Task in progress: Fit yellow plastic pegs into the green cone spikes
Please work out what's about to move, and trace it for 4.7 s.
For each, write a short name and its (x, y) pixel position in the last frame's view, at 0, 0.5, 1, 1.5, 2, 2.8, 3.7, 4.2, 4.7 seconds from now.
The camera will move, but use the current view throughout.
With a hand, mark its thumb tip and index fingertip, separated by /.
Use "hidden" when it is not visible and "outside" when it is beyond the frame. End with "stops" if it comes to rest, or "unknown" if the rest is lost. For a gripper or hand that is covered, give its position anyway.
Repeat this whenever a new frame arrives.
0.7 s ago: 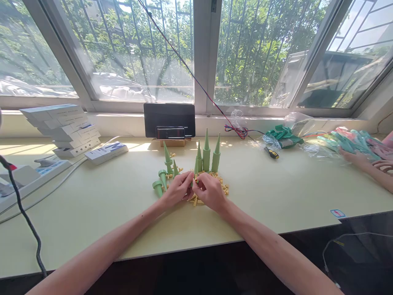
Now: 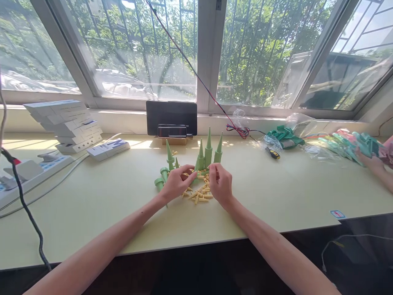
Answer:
green cone spike: (197, 168) (200, 175) (199, 176) (200, 176) (201, 176) (199, 175) (198, 175) (193, 178) (192, 179)
left hand: (198, 175)/(196, 172) (197, 179)/(197, 178) (197, 174)/(190, 185) (198, 177)/(191, 186) (197, 176)/(190, 186) (198, 177)/(196, 181) (202, 180)/(199, 179) (201, 180)/(199, 183) (197, 176)/(200, 178)
right hand: (212, 167)/(208, 174) (214, 165)/(210, 174) (207, 168)/(206, 174) (208, 175)/(209, 180) (204, 186)/(206, 188) (204, 179)/(205, 181) (201, 178)/(202, 180) (201, 178)/(201, 180) (204, 174)/(203, 176)

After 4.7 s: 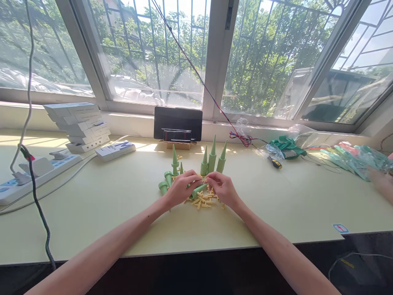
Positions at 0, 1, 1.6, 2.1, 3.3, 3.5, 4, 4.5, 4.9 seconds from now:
green cone spike: (195, 184) (195, 184) (198, 181) (199, 182) (202, 181) (203, 181) (202, 182) (195, 167) (193, 165)
yellow plastic peg: (204, 179) (205, 179) (206, 177) (206, 178) (212, 174) (212, 174) (214, 173) (214, 172) (207, 175)
left hand: (201, 181)/(203, 183) (202, 184)/(206, 183) (200, 181)/(204, 181) (200, 185)/(202, 187) (202, 189)/(200, 192) (202, 190)/(201, 191) (202, 185)/(203, 183) (195, 171)/(195, 169) (195, 171)/(192, 174)
right hand: (207, 179)/(206, 181) (206, 183)/(203, 182) (207, 180)/(204, 180) (208, 179)/(207, 179) (211, 174)/(212, 176) (212, 174)/(213, 175) (215, 172)/(215, 172) (214, 173)/(214, 174) (207, 178)/(207, 179)

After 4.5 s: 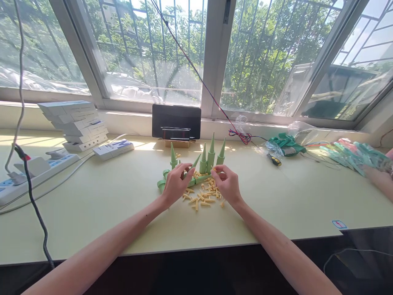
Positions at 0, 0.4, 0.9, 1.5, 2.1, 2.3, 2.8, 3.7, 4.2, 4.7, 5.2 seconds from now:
green cone spike: (193, 166) (191, 164) (194, 165) (197, 168) (197, 171) (198, 172) (198, 173) stops
yellow plastic peg: (212, 170) (206, 174) (204, 176) (202, 178) (203, 178) stops
left hand: (193, 169)/(193, 168) (193, 169)/(191, 172) (196, 171)/(192, 175) (198, 175)/(194, 177) (200, 178)/(196, 177) (200, 179)/(199, 176) (199, 178)/(200, 177) stops
right hand: (213, 171)/(213, 172) (206, 176)/(206, 178) (204, 179)/(204, 178) (203, 181)/(203, 180) (203, 180)/(203, 181) (204, 179)/(203, 181) (203, 180)/(203, 180) (204, 178)/(203, 183) (205, 177)/(207, 188) (206, 176)/(208, 190) (207, 175)/(213, 186)

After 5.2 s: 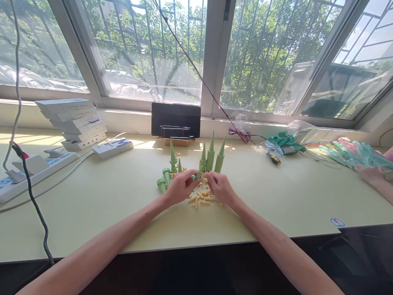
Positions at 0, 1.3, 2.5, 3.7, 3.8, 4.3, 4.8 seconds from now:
right hand: (206, 173)/(212, 185) (204, 178)/(206, 184) (202, 180)/(203, 182) (205, 176)/(209, 186) (205, 175)/(210, 186) (202, 179)/(205, 180) (204, 177)/(207, 186)

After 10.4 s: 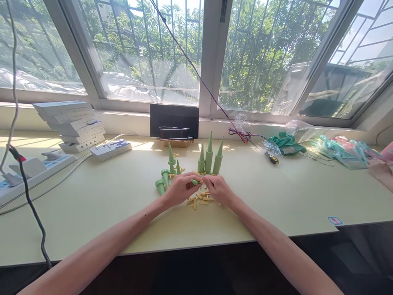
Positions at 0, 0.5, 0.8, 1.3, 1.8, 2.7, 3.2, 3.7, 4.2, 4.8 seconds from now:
green cone spike: (194, 182) (194, 184) (194, 182) (195, 184) (195, 184) (196, 180) (197, 175) (198, 175) (178, 158) (175, 154)
yellow plastic peg: (201, 181) (201, 181) (200, 181) (202, 181) (201, 181) (203, 178) (209, 169) (207, 169) (208, 170) (207, 172)
left hand: (201, 184)/(204, 185) (201, 185)/(203, 186) (201, 184)/(203, 185) (201, 185)/(204, 185) (201, 185)/(204, 185) (201, 183)/(205, 178) (200, 180)/(199, 181) (201, 181)/(198, 180) (184, 163)/(183, 164) (179, 160)/(177, 160)
right hand: (203, 178)/(210, 188) (203, 177)/(214, 188) (203, 178)/(208, 188) (203, 177)/(212, 189) (203, 176)/(212, 192) (205, 173)/(213, 189) (209, 168)/(216, 185) (209, 171)/(207, 173) (208, 170)/(208, 175) (207, 172)/(207, 179)

